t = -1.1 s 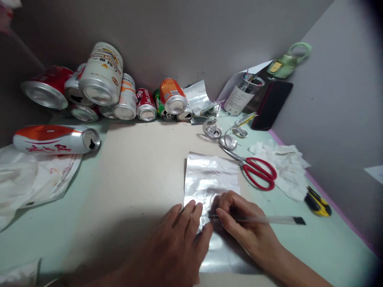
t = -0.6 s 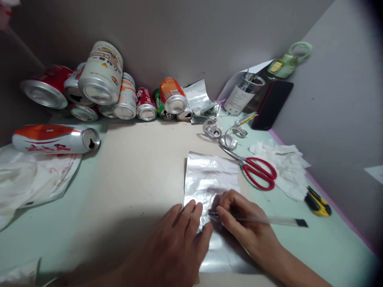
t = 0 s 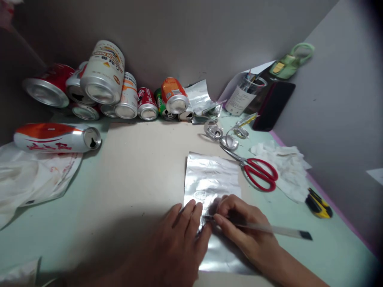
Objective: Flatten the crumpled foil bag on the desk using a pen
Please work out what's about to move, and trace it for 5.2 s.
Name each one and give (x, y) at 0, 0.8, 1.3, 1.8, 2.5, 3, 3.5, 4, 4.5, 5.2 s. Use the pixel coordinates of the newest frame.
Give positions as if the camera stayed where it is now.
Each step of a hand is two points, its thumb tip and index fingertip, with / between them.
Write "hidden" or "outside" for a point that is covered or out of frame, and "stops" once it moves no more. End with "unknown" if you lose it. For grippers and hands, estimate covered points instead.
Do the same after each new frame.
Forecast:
clear pen with black end: (259, 227) (255, 224) (254, 222) (255, 216) (255, 216) (254, 217) (253, 217) (253, 218) stops
left hand: (204, 246)/(207, 222) (201, 245)/(207, 223) (202, 246)/(208, 223) (204, 243)/(209, 224) (203, 239)/(209, 223) (204, 246)/(209, 223) (202, 239)/(208, 224) (203, 239)/(208, 223) (205, 240)/(208, 223) (204, 244)/(208, 223)

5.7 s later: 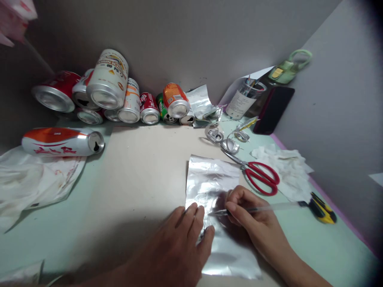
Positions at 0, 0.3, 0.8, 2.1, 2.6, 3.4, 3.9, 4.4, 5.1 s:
clear pen with black end: (259, 209) (261, 219) (258, 224) (261, 217) (261, 217) (253, 225) (252, 220) (253, 223) (258, 227)
left hand: (206, 251)/(211, 228) (205, 244)/(210, 228) (207, 246)/(211, 229) (207, 248)/(212, 228) (203, 242)/(207, 228) (202, 246)/(207, 227) (203, 242)/(207, 226) (203, 244)/(207, 227) (202, 246)/(207, 224)
right hand: (223, 199)/(234, 214) (220, 207)/(232, 223) (217, 211)/(230, 226) (222, 205)/(235, 221) (220, 206)/(233, 219) (209, 216)/(223, 226) (210, 213)/(223, 224) (210, 214)/(224, 225) (213, 212)/(227, 225)

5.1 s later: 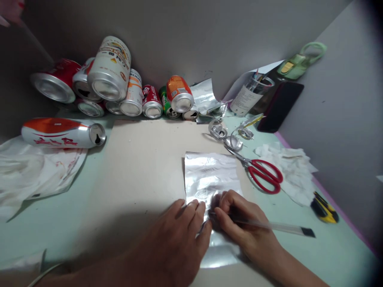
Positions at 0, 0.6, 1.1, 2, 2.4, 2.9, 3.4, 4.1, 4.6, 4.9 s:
clear pen with black end: (261, 224) (263, 227) (263, 226) (261, 216) (260, 215) (260, 217) (264, 200) (264, 202) (262, 205) (262, 204)
left hand: (203, 241)/(209, 220) (204, 240)/(209, 221) (205, 239)/(209, 221) (207, 238)/(209, 222) (206, 240)/(210, 223) (207, 239)/(211, 224) (205, 240)/(211, 224) (207, 238)/(211, 223) (204, 243)/(211, 221) (204, 256)/(212, 222)
right hand: (215, 208)/(229, 221) (217, 209)/(232, 222) (216, 207)/(230, 220) (217, 204)/(233, 218) (217, 205)/(233, 219) (216, 205)/(232, 220) (228, 193)/(239, 204) (227, 193)/(238, 206) (224, 196)/(236, 208) (225, 195)/(235, 208)

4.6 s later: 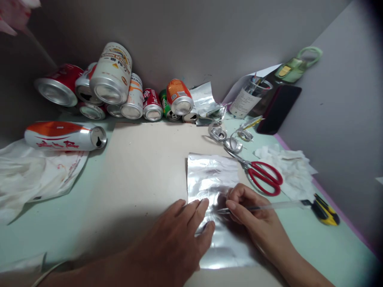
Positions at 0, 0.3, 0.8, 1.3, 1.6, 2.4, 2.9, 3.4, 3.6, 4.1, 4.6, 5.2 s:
clear pen with black end: (262, 207) (262, 206) (264, 217) (266, 221) (273, 224) (267, 223) (267, 224) (266, 221) (266, 221) (266, 222) (267, 225) (267, 226)
left hand: (205, 246)/(212, 224) (204, 259)/(212, 224) (204, 255)/(213, 223) (204, 257)/(213, 222) (205, 261)/(212, 222) (204, 263)/(214, 222) (205, 263)/(215, 222) (204, 265)/(213, 222) stops
right hand: (224, 198)/(236, 210) (225, 198)/(235, 211) (220, 205)/(236, 220) (221, 206)/(236, 223) (224, 205)/(238, 222) (221, 207)/(236, 223) (219, 208)/(234, 223) (221, 207)/(236, 223) (220, 207)/(234, 221) (221, 208)/(235, 223) stops

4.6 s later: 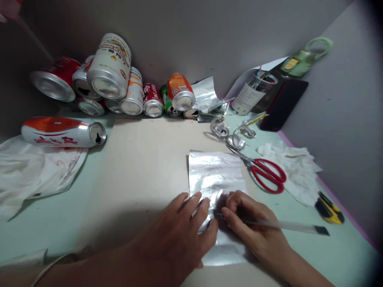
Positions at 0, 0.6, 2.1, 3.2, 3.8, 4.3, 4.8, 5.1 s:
clear pen with black end: (271, 223) (271, 224) (269, 212) (269, 214) (269, 214) (269, 214) stops

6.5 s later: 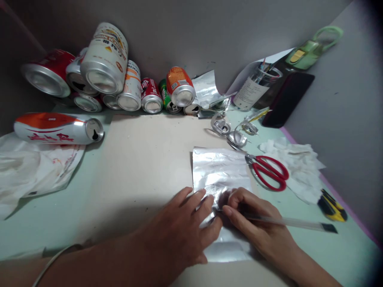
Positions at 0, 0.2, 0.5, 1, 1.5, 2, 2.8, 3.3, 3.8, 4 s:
clear pen with black end: (275, 220) (275, 222) (276, 222) (277, 224) (278, 227) (277, 227) (277, 226) (274, 206) stops
right hand: (222, 204)/(237, 218) (222, 205)/(238, 219) (223, 205)/(238, 219) (222, 205)/(237, 219) (222, 207)/(238, 222) (222, 207)/(236, 222) (222, 206)/(237, 221) (230, 195)/(241, 210) stops

